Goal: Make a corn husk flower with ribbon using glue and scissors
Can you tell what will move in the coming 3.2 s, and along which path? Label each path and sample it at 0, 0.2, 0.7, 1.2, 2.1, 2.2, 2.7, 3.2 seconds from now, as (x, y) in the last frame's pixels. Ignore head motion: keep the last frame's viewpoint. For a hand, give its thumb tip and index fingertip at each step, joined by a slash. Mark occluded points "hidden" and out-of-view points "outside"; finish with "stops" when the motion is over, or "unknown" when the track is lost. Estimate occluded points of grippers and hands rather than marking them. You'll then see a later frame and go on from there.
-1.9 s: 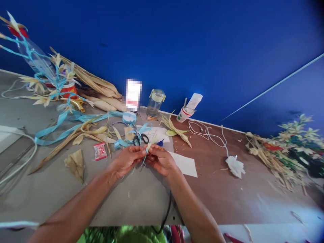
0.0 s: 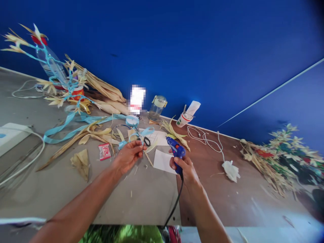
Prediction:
blue hot glue gun: (177, 150) (171, 149) (162, 150) (161, 154) (161, 153) (161, 153) (162, 152) (165, 151)
right hand: (173, 157)/(170, 153) (168, 159)/(165, 154) (158, 157)/(157, 159) (155, 160)/(157, 161) (156, 158)/(158, 162) (155, 159)/(159, 162) (156, 158)/(159, 163) (159, 155)/(160, 161)

